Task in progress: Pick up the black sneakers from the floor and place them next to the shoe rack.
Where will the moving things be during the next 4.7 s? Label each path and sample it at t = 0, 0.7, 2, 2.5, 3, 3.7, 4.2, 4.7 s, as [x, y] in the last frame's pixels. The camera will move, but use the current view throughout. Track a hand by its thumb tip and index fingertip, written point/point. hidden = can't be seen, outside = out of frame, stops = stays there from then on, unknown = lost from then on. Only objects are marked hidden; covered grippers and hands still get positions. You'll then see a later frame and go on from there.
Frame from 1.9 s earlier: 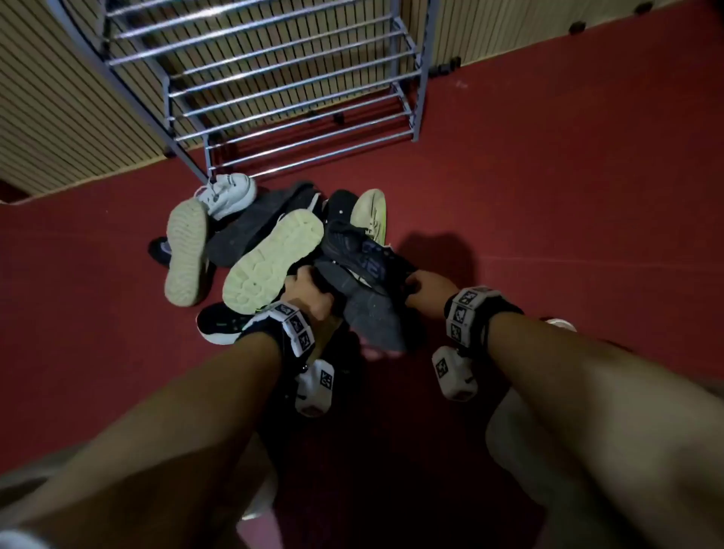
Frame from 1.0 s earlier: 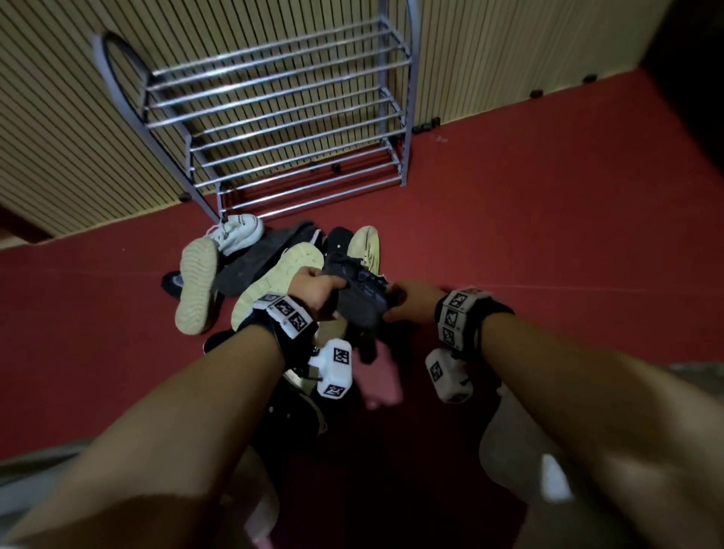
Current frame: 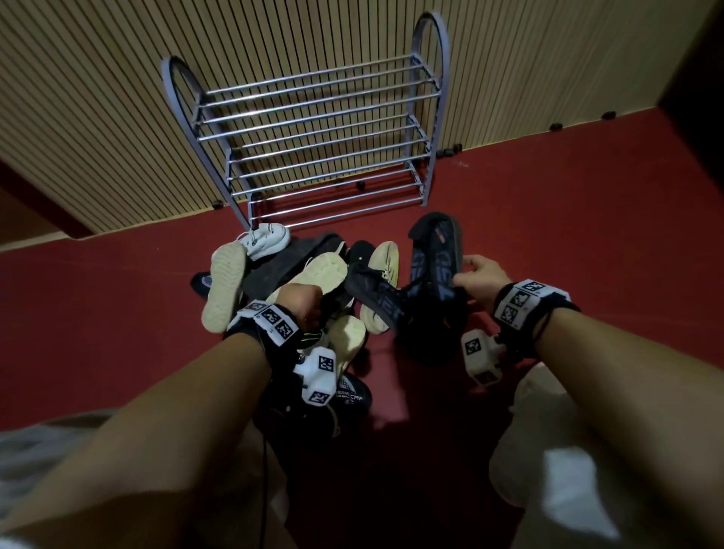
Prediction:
black sneaker with orange marks: [433, 285] [456, 321] [477, 266] [493, 251] [489, 255] [508, 246] [524, 237] [529, 234]
black sneaker with orange marks: [376, 294] [410, 305] [419, 260] [441, 249] [450, 251] [474, 245] [491, 238] [505, 233]
left hand: [320, 296]/[322, 297] [387, 276]/[389, 271] [398, 263]/[396, 262] [442, 261]/[436, 263] [453, 267]/[445, 270] [478, 260]/[471, 258] [495, 251]/[495, 249] [512, 255]/[510, 243]
right hand: [450, 284]/[450, 265] [470, 315]/[468, 313] [493, 255]/[498, 257] [512, 239]/[507, 229] [513, 255]/[509, 243] [530, 262]/[531, 254] [560, 258]/[558, 252] [564, 262]/[560, 256]

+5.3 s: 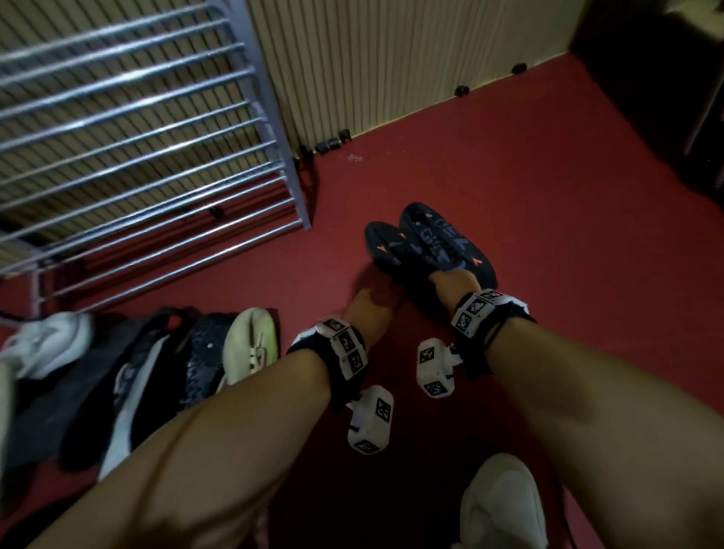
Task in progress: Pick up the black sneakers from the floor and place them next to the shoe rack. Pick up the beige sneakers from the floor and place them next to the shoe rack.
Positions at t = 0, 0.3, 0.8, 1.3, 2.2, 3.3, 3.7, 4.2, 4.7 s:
beige knit sneaker with lime stripe: [250, 345] [250, 345] [247, 389] [267, 366] [272, 362] [279, 413] [291, 414] [304, 408] [293, 388]
chunky beige sneaker with pink-grey panels: hidden hidden [153, 470] [153, 470] [153, 470] [140, 489] [145, 468] [133, 468] [112, 482]
left hand: [393, 303]/[383, 293] [302, 342]/[297, 332] [96, 441]/[100, 440] [92, 467]/[97, 467] [107, 482]/[102, 482] outside/[226, 499] [225, 524]/[233, 452] [210, 502]/[205, 464] [151, 506]/[121, 475]
right hand: [430, 275]/[433, 286] [362, 314]/[357, 321] [236, 402]/[244, 406] [252, 401]/[265, 383] [256, 401]/[278, 392] [275, 466]/[282, 452] [288, 462]/[294, 448] [306, 458]/[310, 446] [293, 453]/[305, 432]

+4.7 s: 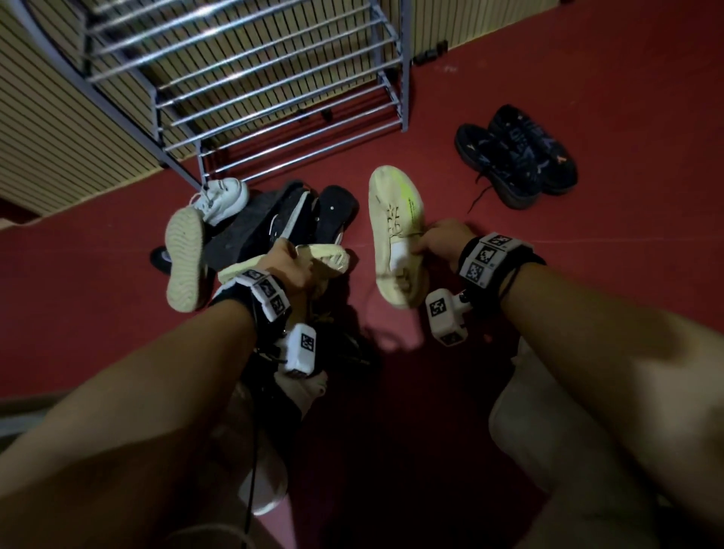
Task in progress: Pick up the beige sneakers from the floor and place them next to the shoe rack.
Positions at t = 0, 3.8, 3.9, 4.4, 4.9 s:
beige knit sneaker with lime stripe: [397, 235] [297, 249] [295, 248] [295, 248] [302, 222]
chunky beige sneaker with pink-grey panels: [288, 264] [343, 303] stops
white knit sneaker: hidden [253, 346] [246, 344] [230, 311] [289, 302]
left hand: [314, 278]/[296, 257] [192, 321]/[188, 313] [188, 314]/[187, 305] [170, 289]/[161, 274] [232, 269]/[224, 270]
right hand: [409, 252]/[414, 248] [318, 261]/[323, 255] [321, 262]/[323, 257] [323, 260]/[319, 256] [321, 233]/[318, 225]

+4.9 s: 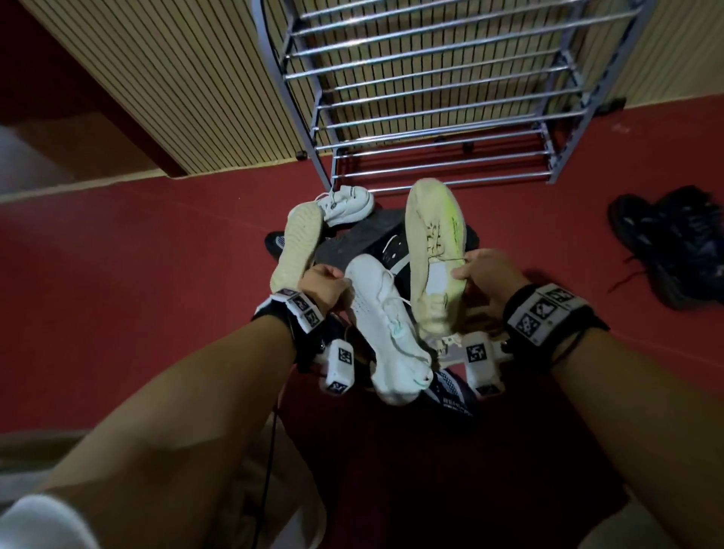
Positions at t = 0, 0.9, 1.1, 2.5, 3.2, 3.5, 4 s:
beige knit sneaker with lime stripe: [436, 258] [381, 238] [388, 241] [447, 190] [577, 236] [600, 235] [604, 245]
beige knit sneaker with lime stripe: [296, 247] [298, 226] [303, 224] [365, 186] [523, 232] [555, 232] [561, 246]
white knit sneaker: [387, 328] [375, 362] stops
left hand: [349, 282]/[344, 281] [308, 264]/[303, 261] [309, 266]/[296, 256] [328, 223]/[358, 185] [490, 255]/[504, 235] [528, 257]/[522, 249] [551, 266]/[541, 254]
right hand: [452, 276]/[451, 267] [397, 251]/[396, 240] [403, 253]/[402, 243] [468, 213]/[461, 195] [593, 256]/[590, 248] [626, 247]/[627, 242] [643, 254]/[630, 247]

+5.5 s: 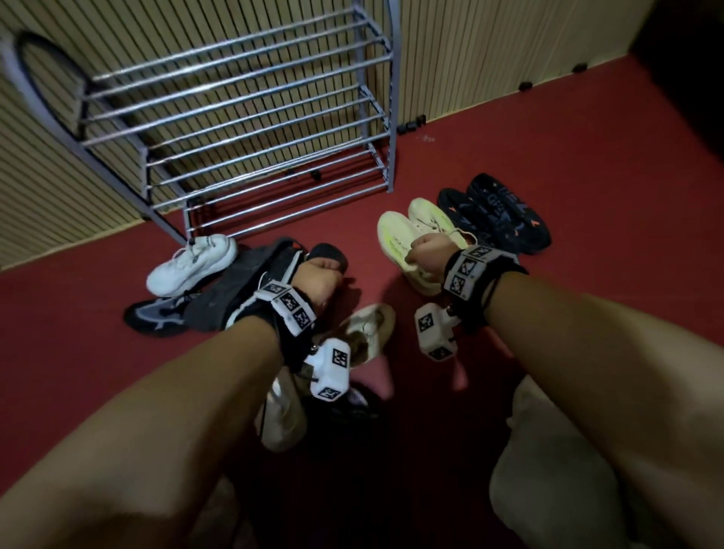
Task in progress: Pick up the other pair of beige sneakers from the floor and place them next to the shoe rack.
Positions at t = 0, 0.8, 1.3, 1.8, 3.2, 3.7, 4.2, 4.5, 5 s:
chunky beige sneaker with pink-grey panels: [362, 335] [362, 335] [342, 344] [342, 345] [395, 315] [388, 310] [410, 254] [443, 225] [523, 241]
chunky beige sneaker with pink-grey panels: hidden hidden hidden hidden hidden [322, 334] [348, 266] [387, 251] [472, 270]
left hand: [339, 283]/[344, 275] [307, 314]/[316, 312] [323, 331]/[325, 328] [328, 333]/[329, 331] unknown
right hand: [408, 261]/[416, 263] [379, 318]/[378, 322] [356, 353]/[355, 358] [352, 363]/[352, 367] [403, 334]/[401, 331] [401, 327]/[400, 319] [445, 272]/[456, 256] [475, 248]/[483, 231] [549, 263]/[548, 244]

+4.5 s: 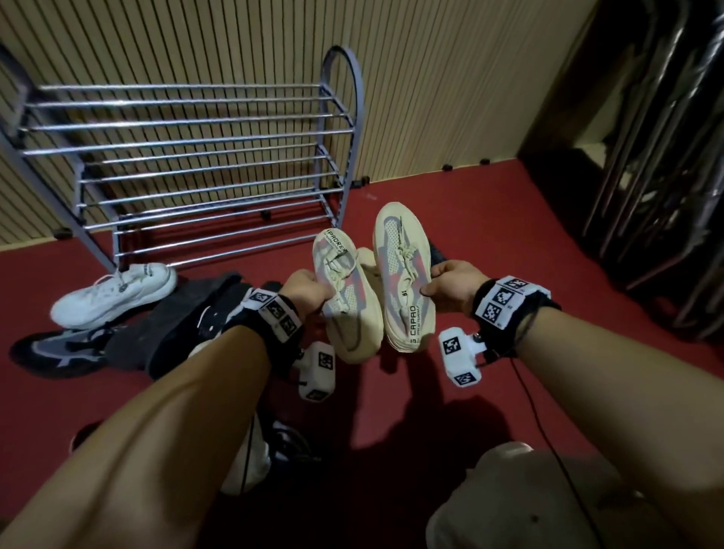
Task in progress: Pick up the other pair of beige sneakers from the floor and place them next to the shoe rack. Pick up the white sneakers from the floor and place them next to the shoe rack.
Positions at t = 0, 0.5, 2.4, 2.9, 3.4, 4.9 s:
chunky beige sneaker with pink-grey panels: [404, 276] [449, 299] [493, 344] [482, 333] stops
chunky beige sneaker with pink-grey panels: [347, 294] [412, 316] [481, 352] [465, 338] stops
white knit sneaker: [247, 458] hidden hidden hidden hidden [221, 402]
left hand: [330, 292]/[327, 295] [402, 317]/[401, 309] [476, 358]/[467, 354] [430, 347]/[429, 344] [342, 340]/[344, 339] [169, 385]/[176, 388]
right hand: [420, 296]/[428, 282] [473, 312]/[472, 297] [519, 340]/[518, 345] [470, 306]/[476, 309] [366, 304]/[368, 296] [241, 415]/[242, 403]

